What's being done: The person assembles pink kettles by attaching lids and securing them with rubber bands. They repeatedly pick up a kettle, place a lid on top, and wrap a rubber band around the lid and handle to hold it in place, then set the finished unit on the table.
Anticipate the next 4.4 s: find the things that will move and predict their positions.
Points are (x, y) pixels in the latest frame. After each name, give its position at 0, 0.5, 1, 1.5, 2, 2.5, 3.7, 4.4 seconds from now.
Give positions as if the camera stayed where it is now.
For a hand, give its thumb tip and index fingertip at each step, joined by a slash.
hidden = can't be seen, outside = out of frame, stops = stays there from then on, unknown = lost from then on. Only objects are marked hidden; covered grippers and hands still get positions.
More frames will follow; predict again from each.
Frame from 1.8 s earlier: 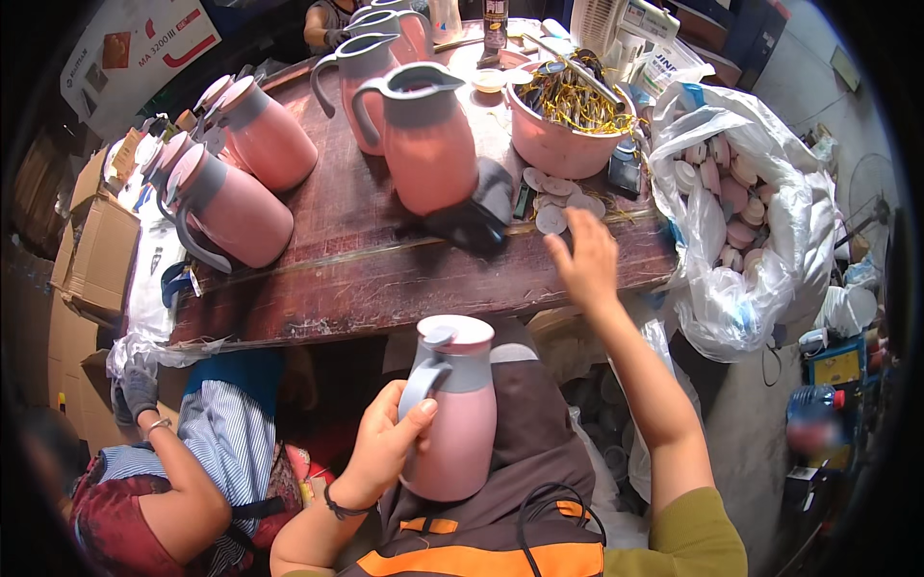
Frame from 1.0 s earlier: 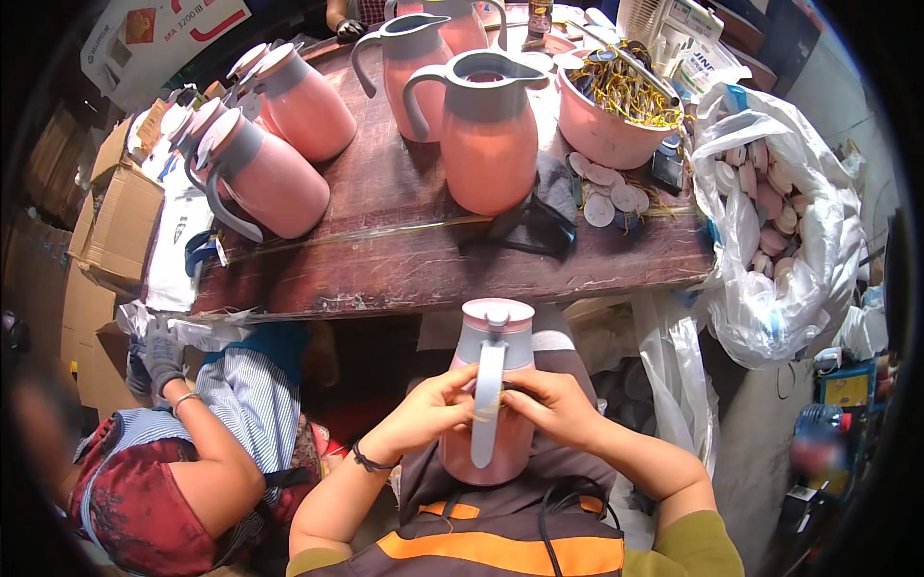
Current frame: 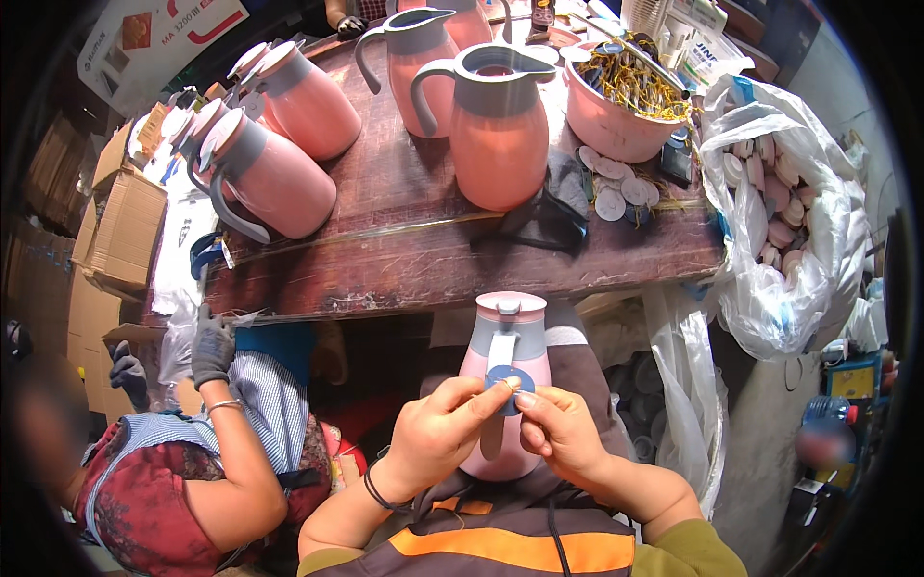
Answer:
pink kettle with grey handle: (504, 387) (502, 392) (492, 397) (438, 306) (345, 253) (272, 188) stops
pink kettle with grey handle: (498, 131) (498, 131) (498, 131) (498, 131) (498, 131) (492, 128) (550, 397) (500, 379)
round tag with gold band: (510, 388) (482, 364) (419, 284) (382, 401) (279, 312) hidden hidden hidden
left hand: (480, 413)/(508, 385) (466, 370)/(468, 357) (419, 278)/(423, 274) (388, 406)/(381, 394) (437, 395)/(439, 370) (375, 275)/(353, 245) (511, 415)/(511, 377) (414, 360)/(431, 345)
right hand: (523, 393)/(501, 399) (514, 414)/(510, 405) (516, 413)/(491, 401) (517, 384)/(474, 344) (379, 357)/(344, 318) (478, 106)/(488, 69) (624, 371)/(631, 371) (644, 389)/(642, 390)

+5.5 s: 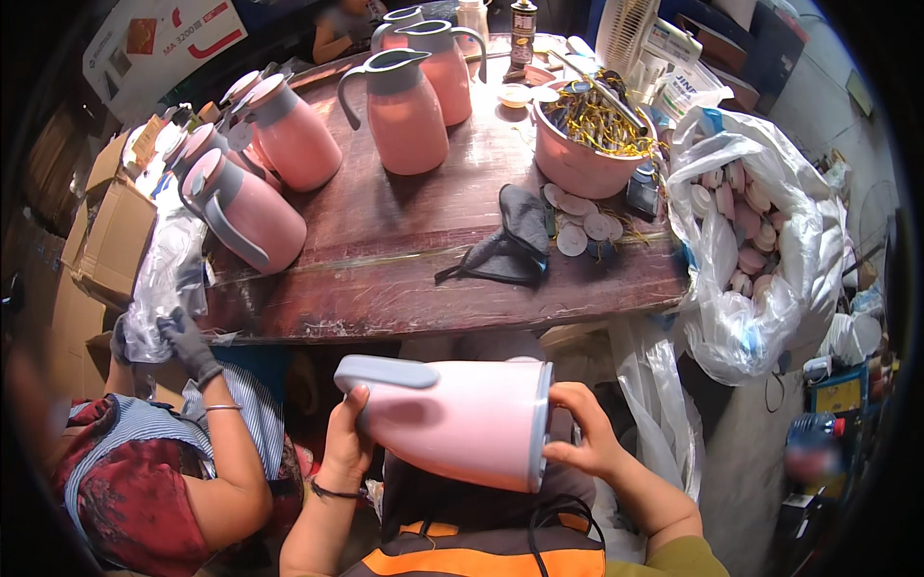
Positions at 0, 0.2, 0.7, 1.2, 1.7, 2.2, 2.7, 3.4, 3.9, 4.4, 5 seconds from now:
pink kettle with grey handle: (450, 421) (460, 414) (491, 387) (494, 418) (507, 421) (465, 439) (446, 451) (445, 439) (439, 445) (440, 450) (460, 441)
grey round kettle base: (541, 426) (570, 421) (591, 407) hidden hidden hidden hidden hidden hidden hidden hidden
pink kettle lid with grey lever: hidden hidden hidden hidden (712, 264) (532, 425) (496, 460) (510, 372) (519, 413) (520, 446) (533, 400)
left hand: (355, 389)/(377, 378) (374, 413)/(358, 356) (393, 423)/(392, 361) (404, 426)/(412, 392) (473, 437)/(455, 423) (474, 465)/(467, 445) (462, 389)/(455, 391) (513, 492)/(508, 460) (430, 419)/(434, 405) (441, 432)/(448, 411) (475, 430)/(458, 411)
right hand: (540, 451)/(544, 395) (555, 405)/(536, 394) (570, 416)/(580, 369) (741, 262)/(745, 258) (725, 283)/(730, 270) (519, 468)/(516, 411) (493, 480)/(477, 439) (503, 380)/(511, 345) (527, 452)/(513, 376) (539, 523)/(501, 464) (533, 429)/(515, 380)

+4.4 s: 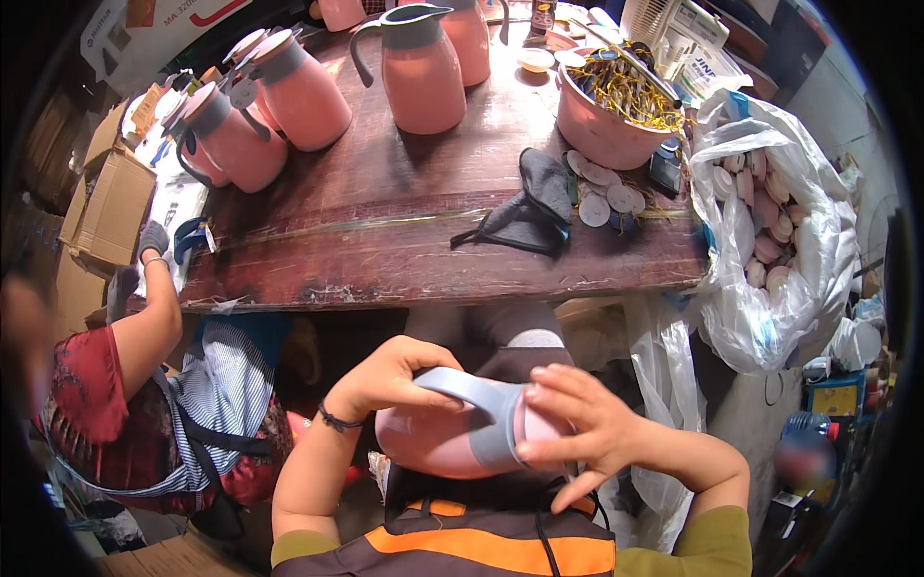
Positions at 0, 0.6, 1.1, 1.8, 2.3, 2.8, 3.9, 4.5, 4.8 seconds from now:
pink kettle with grey handle: (455, 430) (473, 418) (470, 379) (468, 379) (468, 380) (470, 382) (474, 423) (421, 300) (341, 233)
round tag with gold band: (593, 209) (593, 209) (596, 209) (569, 300) (529, 401) (486, 384) (426, 359) (341, 300) (315, 280)
pink kettle lid with grey lever: (540, 427) (553, 378) (467, 297) (469, 298) (468, 298) (472, 302) (460, 349) (407, 261) (311, 185)
left hand: (455, 409)/(463, 386) (492, 408)/(473, 387) (477, 391)/(484, 383) (471, 399)/(483, 367) (432, 384)/(449, 391) (476, 417)/(482, 370) (429, 352)/(418, 346) (419, 486)/(398, 483) (434, 345)/(428, 318)
right hand: (555, 508)/(520, 446) (554, 409)/(536, 356) (590, 215)/(615, 200) (495, 389)/(487, 371) (521, 375)/(506, 374) (491, 393)/(488, 377) (507, 404)/(504, 371) (471, 352)/(488, 305) (347, 263)/(355, 220)

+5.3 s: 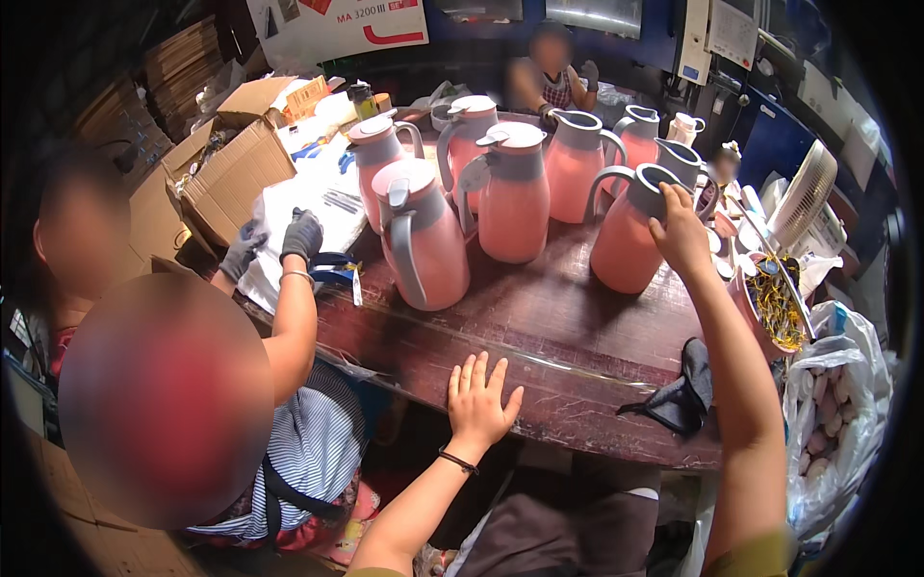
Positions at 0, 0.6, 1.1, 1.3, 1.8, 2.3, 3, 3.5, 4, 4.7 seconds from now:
pink kettle with grey handle: (634, 231) (614, 528) (571, 544) (569, 544) (569, 544) (548, 517) (565, 507) (576, 498) (596, 485) (571, 531)
grey round kettle base: hidden hidden hidden hidden hidden (636, 549) (664, 515) (671, 503) (680, 503) hidden
left hand: (518, 388)/(500, 360) (604, 522)/(630, 479) (606, 526)/(579, 511) (610, 522)/(577, 506) (613, 523)/(580, 506) (498, 489)/(508, 483) (482, 489)/(502, 486) (540, 525)/(534, 497) (555, 523)/(563, 483) (570, 538)/(599, 521)
right hand: (651, 216)/(661, 186) (651, 536)/(678, 507) (644, 558)/(648, 556) (623, 574)/(629, 573) (628, 571)/(641, 563) (647, 559)/(666, 541) (653, 562)/(659, 533) (661, 536)/(655, 516) (676, 527)/(670, 508) (800, 457)/(816, 442)

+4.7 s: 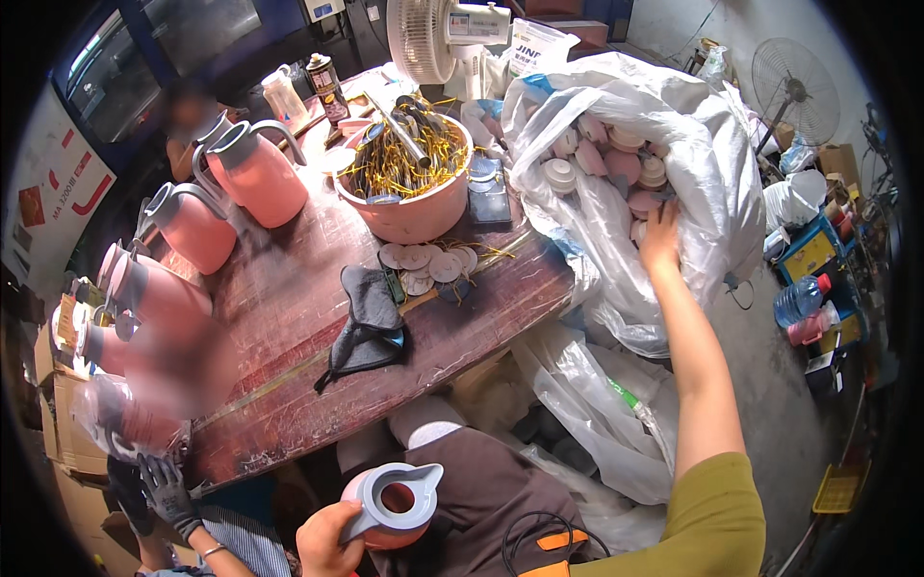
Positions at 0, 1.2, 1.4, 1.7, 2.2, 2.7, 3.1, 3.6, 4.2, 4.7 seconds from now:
pink kettle with grey handle: (390, 508) (379, 517) (380, 519) (381, 506) (386, 507) (391, 550) (364, 509) (369, 494) stops
round tag with gold band: hidden hidden hidden hidden hidden hidden hidden (481, 221) (389, 493) (394, 504)
pink kettle lid with grey lever: (644, 231) (429, 489) (428, 514) (424, 455) (443, 447) (428, 503) (345, 440) (334, 432) stops
left hand: (351, 529)/(351, 507) (408, 529)/(397, 513) (402, 532)/(392, 515) (451, 539)/(438, 512) (435, 518)/(413, 496) (403, 531)/(385, 515) (355, 516)/(363, 509) (320, 496)/(358, 492) (371, 502)/(378, 486) (357, 501)/(370, 489)
right hand: (650, 234)/(657, 207) (431, 520)/(404, 466) (440, 534)/(398, 502) (420, 485)/(405, 423) (437, 474)/(436, 424) (438, 532)/(406, 490) (418, 329)/(424, 310) (483, 232)/(483, 228) (393, 500)/(380, 485) (399, 509)/(386, 498)

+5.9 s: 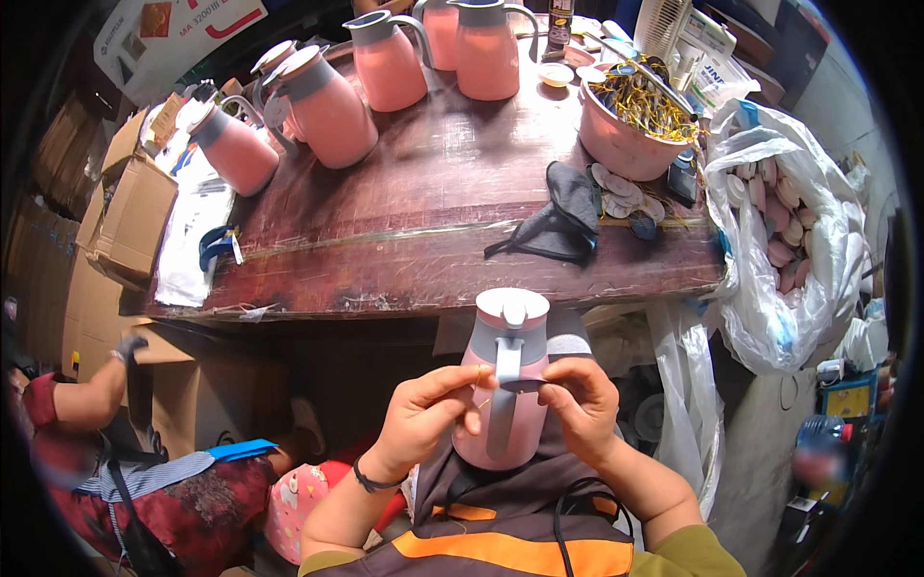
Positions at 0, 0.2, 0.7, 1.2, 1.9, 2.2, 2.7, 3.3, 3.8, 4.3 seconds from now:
pink kettle with grey handle: (501, 382) (501, 377) (501, 374) (498, 404) (507, 422) (506, 381) (370, 239) (228, 193) stops
pink kettle with grey handle: (388, 62) (388, 62) (388, 62) (388, 62) (388, 62) (388, 62) (388, 62) (388, 62) (417, 160) (526, 427)
round tag with gold band: (521, 384) (511, 364) (499, 377) (440, 330) (504, 376) (557, 391) (311, 221) hidden hidden hidden
pink kettle lid with grey lever: (513, 303) (510, 297) (509, 295) (486, 327) (496, 350) (497, 365) (331, 188) (184, 160) stops
left hand: (458, 395)/(480, 370) (478, 400)/(487, 357) (490, 373)/(490, 359) (428, 322)/(432, 311) (491, 382)/(495, 364) (428, 451)/(430, 437) (446, 315)/(440, 282) (379, 265)/(356, 246) (373, 261)/(356, 247) (501, 395)/(477, 375)
right hand: (542, 390)/(541, 375) (534, 370)/(535, 355) (508, 404)/(494, 378) (540, 414)/(527, 389) (538, 406)/(544, 393) (556, 411)/(560, 375) (377, 258)/(394, 207) (426, 65)/(460, 31) (507, 148)/(499, 153) (568, 410)/(557, 398)

